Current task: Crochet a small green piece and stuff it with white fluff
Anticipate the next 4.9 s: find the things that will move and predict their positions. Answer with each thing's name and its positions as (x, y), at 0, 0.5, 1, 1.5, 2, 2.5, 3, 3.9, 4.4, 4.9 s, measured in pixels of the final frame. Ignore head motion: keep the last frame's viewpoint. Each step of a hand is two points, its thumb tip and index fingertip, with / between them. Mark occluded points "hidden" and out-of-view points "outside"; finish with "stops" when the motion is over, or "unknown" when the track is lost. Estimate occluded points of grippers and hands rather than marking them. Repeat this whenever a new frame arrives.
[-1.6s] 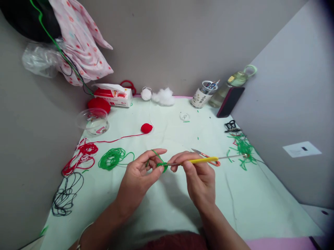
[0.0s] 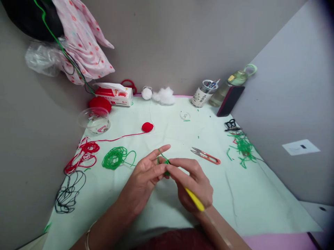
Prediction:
yellow-handled crochet hook: (194, 198) (203, 155) (198, 157) (197, 152) (196, 151) (227, 148) (208, 148) (210, 158) (217, 160) (210, 154)
small green crocheted piece: (167, 167) (168, 172) (170, 168) (167, 166) (177, 168) (234, 178) (194, 168) (177, 164) (169, 160) (172, 164)
loose coil of green yarn: (115, 158) (115, 158) (115, 158) (115, 158) (115, 158) (108, 141) (115, 143) stops
left hand: (168, 162)/(169, 146) (168, 169)/(171, 149) (171, 165)/(163, 140) (171, 165)/(170, 143) (170, 171)/(170, 151) (75, 102)/(84, 93) (168, 131)/(176, 154) (180, 161)/(173, 137) (171, 152)/(173, 143) (175, 157)/(174, 142)
right hand: (175, 173)/(165, 168) (187, 158)/(179, 161) (182, 158)/(174, 159) (184, 153)/(177, 157) (189, 154)/(182, 160) (230, 153)/(222, 164) (200, 149)/(193, 156) (190, 154)/(185, 156) (193, 154)/(186, 153) (191, 152)/(183, 153)

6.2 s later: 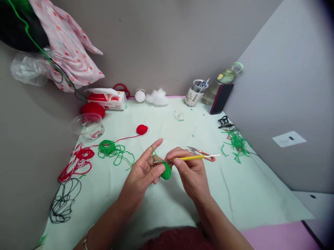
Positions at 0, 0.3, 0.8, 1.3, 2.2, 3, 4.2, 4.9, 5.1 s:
yellow-handled crochet hook: (192, 158) (195, 152) (195, 151) (196, 151) (192, 150) (194, 167) (196, 167) (175, 187) (199, 159)
small green crocheted piece: (166, 171) (158, 174) (158, 173) (155, 175) (159, 167) (154, 164) (150, 163) (159, 170) (154, 166)
left hand: (165, 162)/(161, 139) (159, 163)/(164, 142) (159, 162)/(164, 143) (158, 165)/(168, 148) (164, 169)/(160, 143) (158, 164)/(159, 148) (154, 160)/(154, 143) (162, 161)/(161, 144) (156, 160)/(163, 150)
right hand: (173, 158)/(168, 159) (182, 152)/(175, 157) (181, 151)/(175, 156) (184, 150)/(179, 156) (180, 152)/(174, 156) (173, 165)/(164, 168) (175, 163)/(167, 162) (165, 167)/(156, 162) (177, 157)/(170, 157)

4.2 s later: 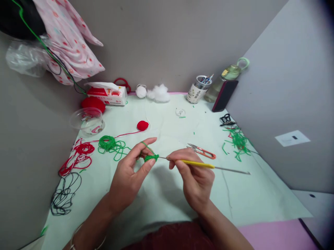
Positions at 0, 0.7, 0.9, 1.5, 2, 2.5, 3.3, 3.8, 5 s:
yellow-handled crochet hook: (198, 164) (176, 183) (201, 156) (190, 146) (197, 153) (191, 185) (192, 188) (174, 195) (193, 150)
small green crocheted piece: (151, 159) (159, 166) (155, 162) (162, 167) (156, 166) (153, 163) (155, 161) (158, 163) (162, 167)
left hand: (155, 156)/(155, 139) (163, 157)/(162, 141) (157, 156)/(165, 146) (161, 163)/(162, 145) (160, 163)/(161, 146) (157, 160)/(152, 142) (158, 157)/(154, 143) (160, 160)/(159, 142) (157, 159)/(162, 146)
right hand: (177, 160)/(169, 158) (166, 163)/(157, 158) (178, 154)/(171, 153) (179, 148)/(173, 152) (179, 157)/(170, 158) (168, 170)/(159, 169) (168, 171)/(159, 169) (164, 170)/(152, 167) (174, 153)/(168, 154)

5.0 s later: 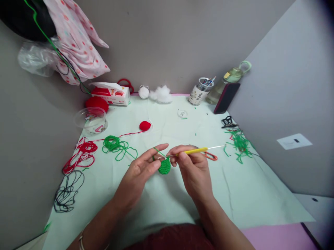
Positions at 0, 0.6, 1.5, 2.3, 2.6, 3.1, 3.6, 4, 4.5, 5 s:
yellow-handled crochet hook: (196, 151) (198, 149) (198, 149) (189, 205) (199, 179) (206, 164) (190, 180) (202, 156) (197, 149) (200, 150)
small green crocheted piece: (165, 166) (160, 168) (159, 167) (158, 164) (159, 163) (156, 164) (162, 167) (164, 169) (166, 172) (163, 171)
left hand: (161, 159)/(165, 146) (164, 165)/(165, 145) (162, 163)/(164, 145) (161, 164)/(166, 154) (163, 161)/(163, 144) (158, 158)/(160, 142) (165, 159)/(160, 142) (165, 162)/(168, 146) (166, 171)/(169, 149) (164, 169)/(168, 148)
right hand: (178, 153)/(172, 154) (184, 153)/(175, 158) (184, 152)/(176, 157) (168, 176)/(158, 174) (175, 168)/(165, 169) (184, 160)/(176, 159) (168, 165)/(159, 162) (182, 156)/(175, 158) (183, 152)/(176, 157) (186, 155)/(178, 160)

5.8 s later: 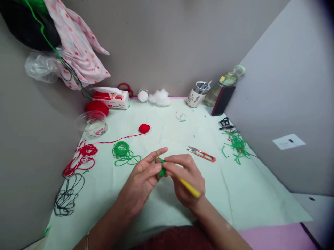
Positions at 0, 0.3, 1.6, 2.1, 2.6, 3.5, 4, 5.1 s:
yellow-handled crochet hook: (189, 187) (200, 153) (189, 161) (199, 145) (187, 144) (178, 153) stops
small green crocheted piece: (162, 170) (161, 170) (166, 173) (178, 191) (108, 154) (153, 125) (153, 123) (169, 105)
left hand: (163, 161)/(165, 148) (160, 164)/(162, 147) (166, 163)/(162, 158) (182, 184)/(177, 183) (111, 134)/(108, 134) (158, 123)/(157, 130) (157, 126)/(161, 128) (163, 124)/(169, 114)
right hand: (172, 168)/(163, 167) (185, 155)/(177, 160) (169, 161)/(164, 162) (190, 144)/(186, 145) (194, 150)/(195, 150) (179, 123)/(178, 124) (171, 123)/(165, 117) (168, 116)/(163, 128)

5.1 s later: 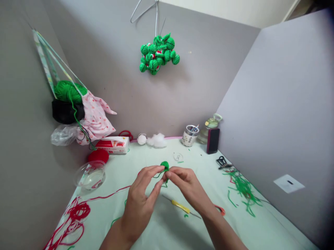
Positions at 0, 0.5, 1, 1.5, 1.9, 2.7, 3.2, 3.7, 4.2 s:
small green crocheted piece: (165, 167) (174, 168) (155, 182) (158, 197) (162, 204) stops
white stuffing fluff: (157, 142) (157, 142) (157, 142) (155, 140) (155, 141) (161, 164) (156, 178) (153, 197) (158, 142)
tuft of white fluff: hidden hidden hidden hidden hidden (117, 171) (128, 170) (136, 178) (129, 184)
left hand: (162, 181)/(166, 170) (136, 171)/(138, 166) (154, 176)/(152, 177) (153, 199)/(163, 198) (157, 184)/(160, 172) (121, 159)/(121, 164) (135, 164)/(134, 170) (141, 167)/(137, 167) (130, 163)/(136, 172)
right hand: (165, 172)/(162, 183) (177, 168)/(182, 181) (156, 186)/(160, 201) (156, 141)/(158, 136) (156, 143)/(158, 138) (159, 158)/(161, 163) (157, 172)/(157, 175) (143, 187)/(146, 182) (159, 156)/(158, 157)

